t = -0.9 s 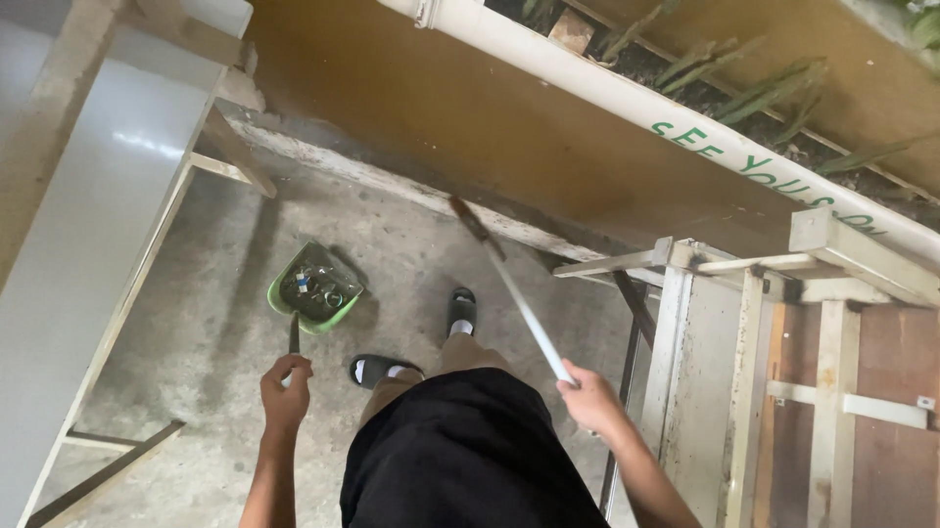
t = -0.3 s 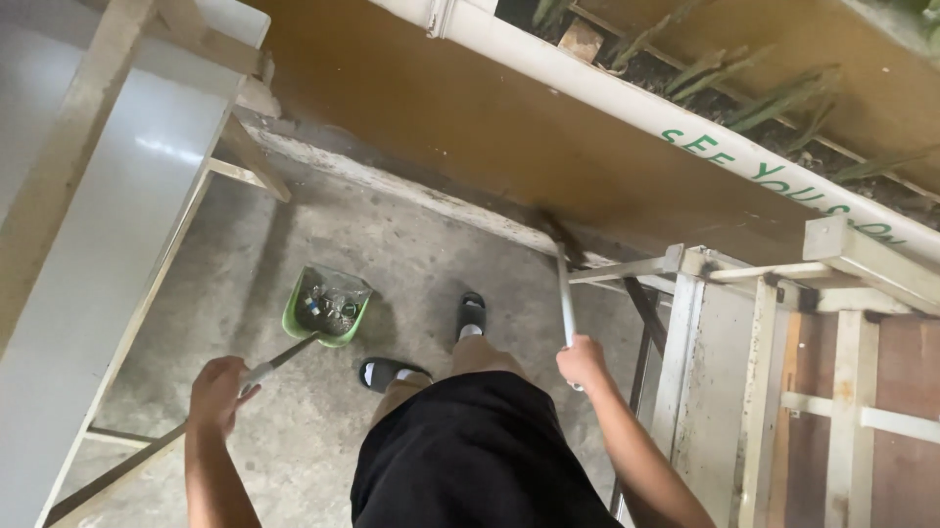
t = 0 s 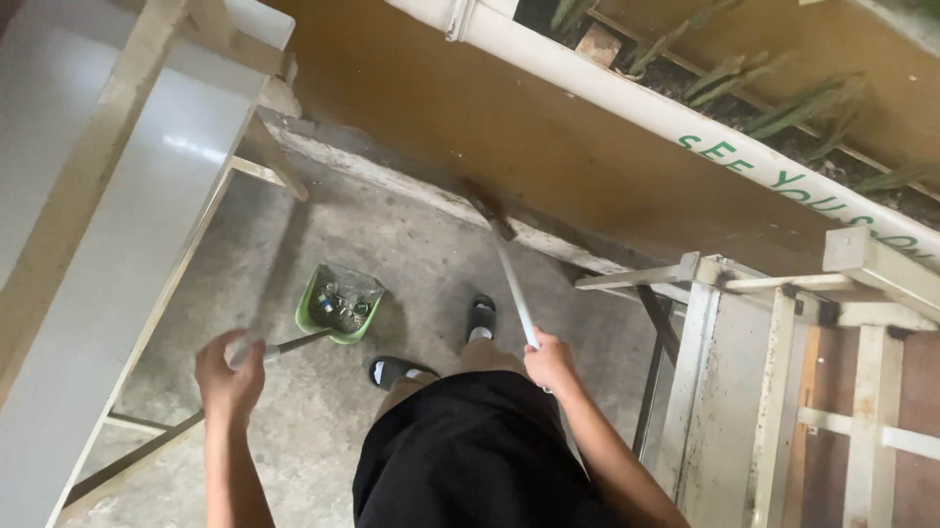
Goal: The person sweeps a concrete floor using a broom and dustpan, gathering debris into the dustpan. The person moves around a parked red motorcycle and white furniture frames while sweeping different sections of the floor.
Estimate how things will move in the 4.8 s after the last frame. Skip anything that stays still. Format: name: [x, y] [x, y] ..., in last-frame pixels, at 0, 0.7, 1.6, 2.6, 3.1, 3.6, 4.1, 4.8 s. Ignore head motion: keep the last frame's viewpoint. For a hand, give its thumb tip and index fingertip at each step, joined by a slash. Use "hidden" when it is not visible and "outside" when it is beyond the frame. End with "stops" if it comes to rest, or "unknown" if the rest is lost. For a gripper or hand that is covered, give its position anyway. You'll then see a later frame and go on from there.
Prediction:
broom with white handle: [515, 289] [526, 316] [512, 308] [488, 235] [416, 176] [488, 200] [565, 237] [475, 230]
left hand: [259, 341]/[242, 328] outside outside [547, 257]/[557, 277] [476, 210]/[483, 226] [536, 240]/[539, 257] [577, 268]/[559, 284] [522, 315]/[514, 332]
right hand: [529, 345]/[534, 326] [565, 360]/[563, 347] [546, 343]/[540, 347] [486, 257]/[489, 272] [396, 215]/[400, 225] [469, 242]/[469, 251] [543, 263]/[541, 270] [456, 265]/[452, 276]

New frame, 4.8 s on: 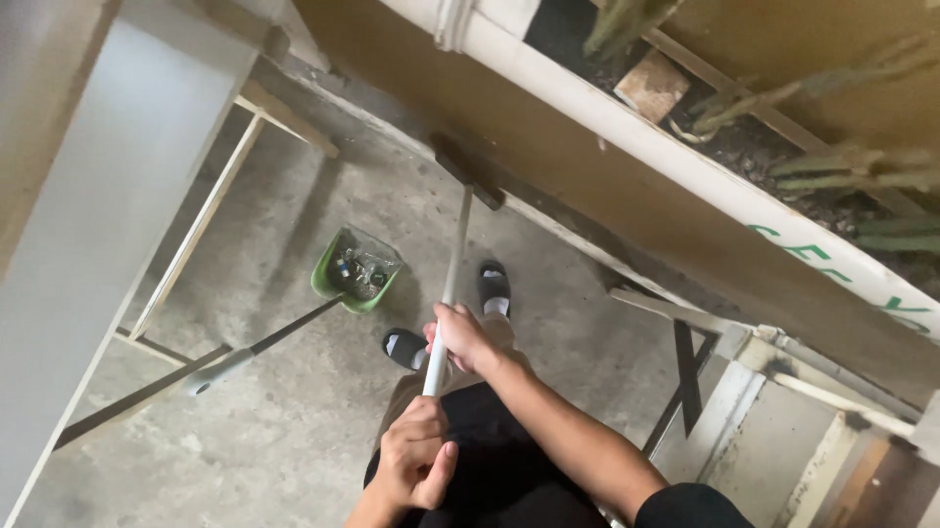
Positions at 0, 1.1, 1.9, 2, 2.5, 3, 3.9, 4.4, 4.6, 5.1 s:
broom with white handle: [451, 286] [323, 121] [343, 148] [363, 158] [365, 154] [378, 161] [352, 119] [456, 190] [488, 235] [492, 325]
green long-handled dustpan: [352, 274] [352, 274] [352, 274] [352, 274] [352, 274] [352, 274] [352, 274] [352, 274] [352, 274] [332, 280]
left hand: [453, 441]/[438, 460] [391, 154]/[388, 177] [411, 220]/[397, 249] [423, 241]/[408, 268] [443, 255]/[420, 284] [497, 288]/[451, 310] [312, 391]/[290, 407] [198, 385]/[154, 407] [181, 342]/[170, 341] [185, 361]/[200, 351]
right hand: [437, 304]/[432, 315] [333, 140]/[339, 151] [361, 174]/[365, 187] [384, 194]/[386, 207] [384, 185]/[389, 204] [405, 202]/[409, 213] [373, 133]/[381, 142] [508, 223]/[514, 239] [536, 268]/[535, 288] [499, 389]/[495, 394]

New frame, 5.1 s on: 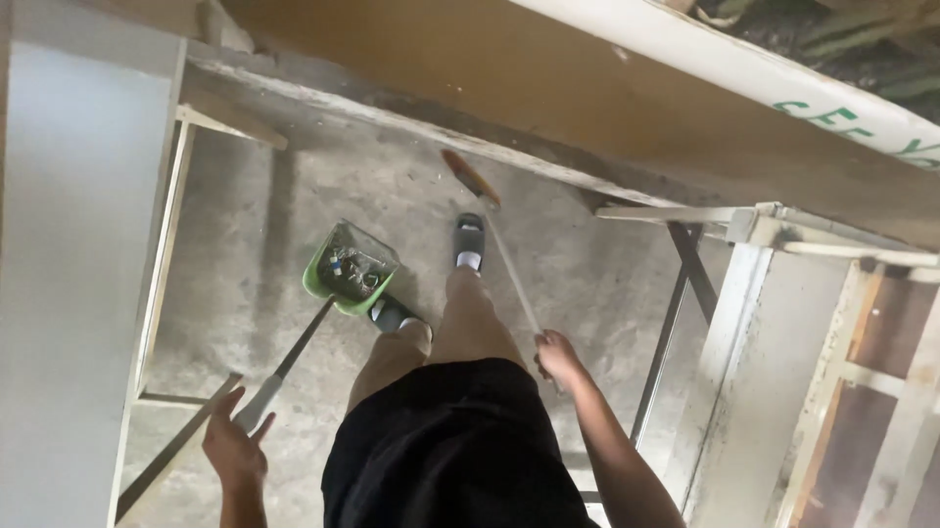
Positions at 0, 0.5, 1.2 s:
broom with white handle: [513, 276] [536, 247] [482, 237]
green long-handled dustpan: [345, 276] [351, 265] [311, 242]
left hand: [226, 401]/[237, 387] [251, 340]/[267, 337] [277, 274]/[285, 279]
right hand: [538, 334]/[534, 340] [513, 279]/[510, 279] [472, 278]/[470, 283]

